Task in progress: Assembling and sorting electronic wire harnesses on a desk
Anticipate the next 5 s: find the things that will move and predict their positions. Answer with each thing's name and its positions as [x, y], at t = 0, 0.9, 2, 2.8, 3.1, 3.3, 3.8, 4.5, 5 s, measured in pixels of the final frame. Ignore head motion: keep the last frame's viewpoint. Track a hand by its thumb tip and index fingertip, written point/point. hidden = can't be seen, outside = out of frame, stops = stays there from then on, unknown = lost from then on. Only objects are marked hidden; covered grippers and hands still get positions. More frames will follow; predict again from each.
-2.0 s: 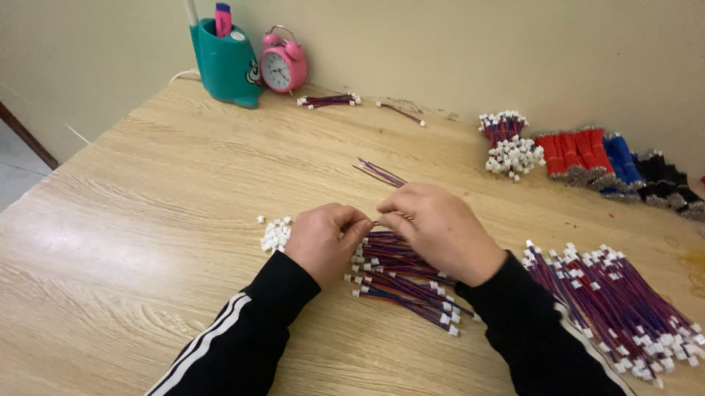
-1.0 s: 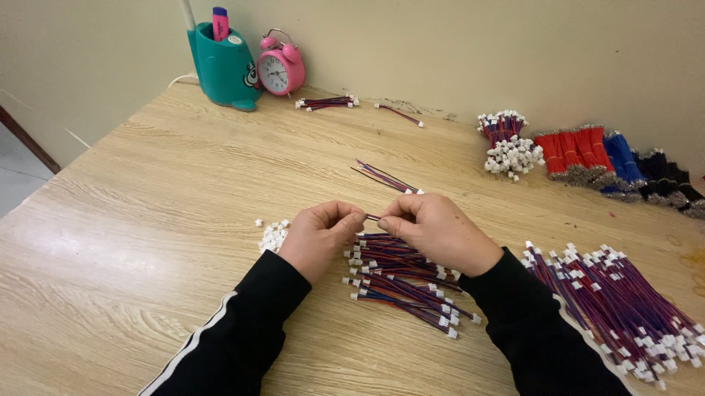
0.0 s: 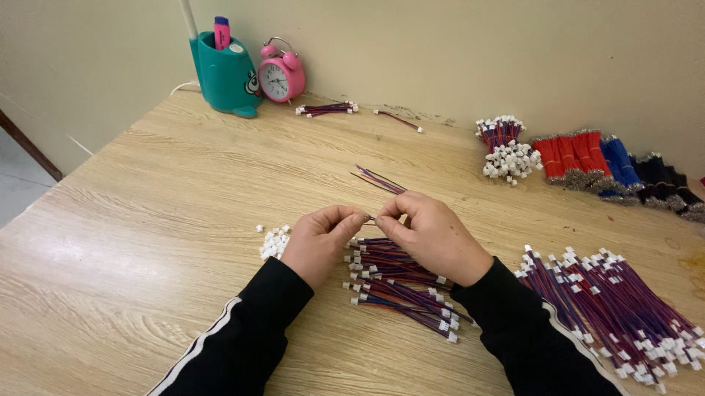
small white plastic connector: hidden hidden [343, 213] [365, 226] [363, 224] stops
left hand: [360, 214]/[366, 216] [267, 208]/[268, 197] [341, 217]/[344, 204] [359, 229]/[365, 221] [360, 225]/[364, 223] [361, 223]/[365, 222] [355, 217]/[362, 213] stops

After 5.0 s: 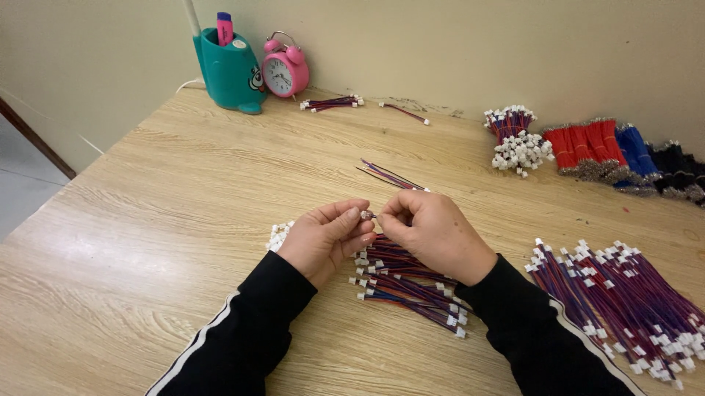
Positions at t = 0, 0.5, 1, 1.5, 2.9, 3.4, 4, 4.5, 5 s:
red, blue and black wire harness: [377, 217] [376, 219] [375, 218] [374, 221] [374, 214] [371, 214] [405, 235] [405, 235] hidden
red, blue and black wire harness: [387, 180] [387, 180] [387, 180] [387, 180] [387, 180] [387, 180] [387, 180] [391, 179] [380, 215]
left hand: [356, 211]/[366, 205] [362, 216]/[368, 208] [361, 215]/[362, 200] [365, 219]/[365, 203] [355, 212]/[358, 196] [357, 211]/[359, 196] [369, 228]/[371, 222] [366, 230]/[370, 219] [383, 225]/[378, 190]
right hand: [380, 220]/[384, 223] [381, 222]/[387, 223] [382, 219]/[381, 223] [376, 220]/[380, 225] [380, 218]/[385, 220] [374, 215]/[378, 221] [426, 199]/[427, 192] [409, 197]/[416, 195] [397, 211]/[401, 212]

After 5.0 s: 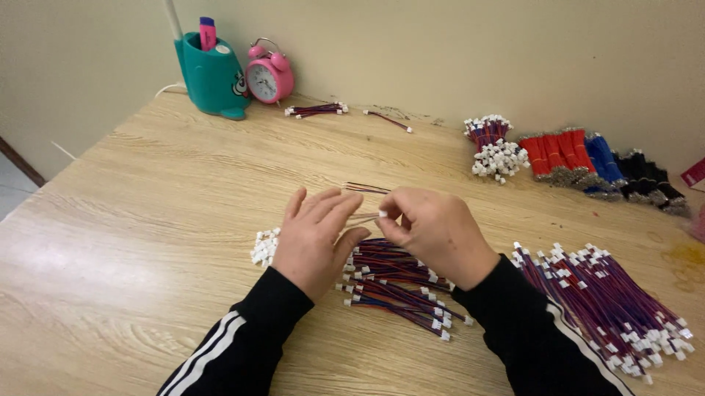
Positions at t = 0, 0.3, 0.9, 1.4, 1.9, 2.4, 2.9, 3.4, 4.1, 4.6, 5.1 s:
red, blue and black wire harness: [361, 219] [370, 224] [371, 214] [371, 209] [358, 231] [366, 223] [364, 222] [354, 232] [357, 234] [361, 233] [365, 230]
left hand: [366, 230]/[361, 195] [366, 228]/[369, 221] [330, 219]/[335, 222] [333, 216]/[338, 217] [349, 230]/[351, 229] [349, 223]/[352, 216] [352, 220]/[353, 222] [355, 225]/[353, 220] [277, 231]/[275, 221] [279, 226]/[275, 224] [330, 222]/[340, 212]
right hand: [379, 216]/[383, 217] [375, 227]/[372, 219] [408, 204]/[409, 196] [418, 198]/[415, 189] [364, 228]/[361, 226] [374, 222]/[371, 227] [373, 215]/[368, 223] [369, 227]/[366, 223] [373, 227]/[372, 229] stops

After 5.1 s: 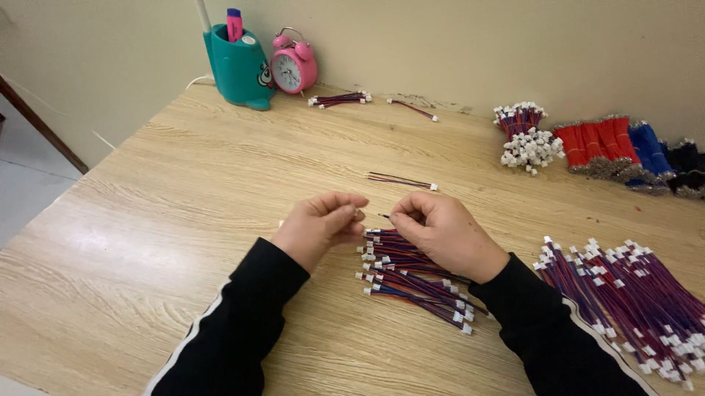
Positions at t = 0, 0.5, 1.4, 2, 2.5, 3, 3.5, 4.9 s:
small white plastic connector: [358, 213] [364, 215] [377, 219] [377, 220] [378, 221] [376, 219] hidden [378, 222]
left hand: [353, 210]/[363, 201] [364, 211]/[365, 203] [371, 222]/[375, 211] [371, 222]/[376, 210] [373, 224]/[375, 207] [371, 221]/[375, 210] [378, 220]/[379, 220] [371, 222]/[376, 214]

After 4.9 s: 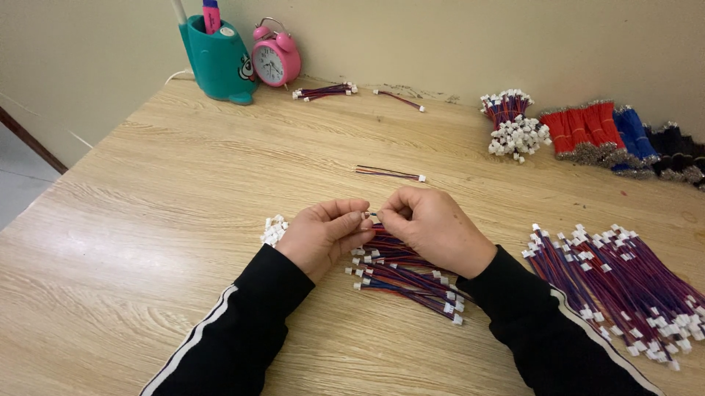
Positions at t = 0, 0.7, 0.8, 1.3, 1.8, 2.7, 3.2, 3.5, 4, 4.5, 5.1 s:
red, blue and black wire harness: [376, 215] [374, 210] [374, 210] [374, 213] [376, 215] [372, 217] [368, 211] [372, 212] [374, 212] [370, 214] [403, 222]
right hand: [380, 214]/[384, 217] [381, 206]/[380, 213] [381, 207]/[380, 212] [380, 214]/[382, 217] [380, 215]/[383, 218] [375, 218]/[376, 224] [369, 218]/[367, 217] [373, 219]/[381, 221] [376, 217]/[385, 220] [372, 216]/[381, 221] [427, 170]/[427, 161]

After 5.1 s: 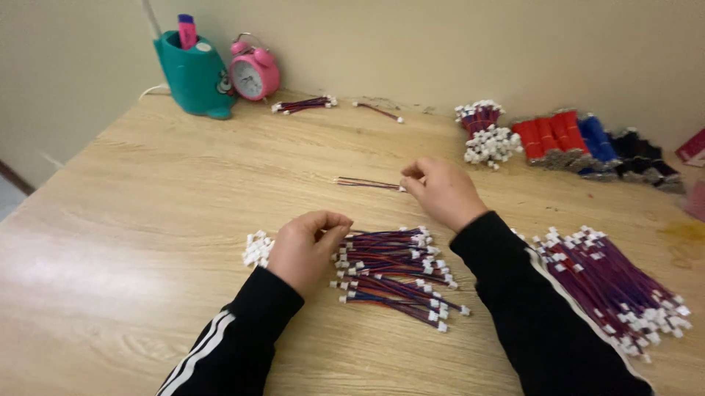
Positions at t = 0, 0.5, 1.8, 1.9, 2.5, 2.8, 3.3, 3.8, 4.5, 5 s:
red, blue and black wire harness: [370, 184] [372, 177] [359, 216] [350, 224] [353, 215] [352, 210] [350, 210] [350, 207] [346, 211] [340, 207]
left hand: [347, 230]/[349, 224] [340, 216]/[340, 197] [332, 223]/[336, 221] [342, 226]/[348, 224] [338, 215]/[340, 215] [336, 211]/[341, 216] [335, 211]/[340, 215] [339, 212]/[338, 208] [340, 208]/[344, 210] [334, 204]/[340, 209]
right hand: [406, 180]/[406, 172] [397, 192]/[399, 186] [364, 216]/[361, 203] [355, 222]/[355, 223] [368, 212]/[368, 220] [370, 210]/[370, 223] [363, 208]/[358, 208] [367, 213]/[364, 212] [352, 216]/[354, 217] [350, 215]/[349, 215]

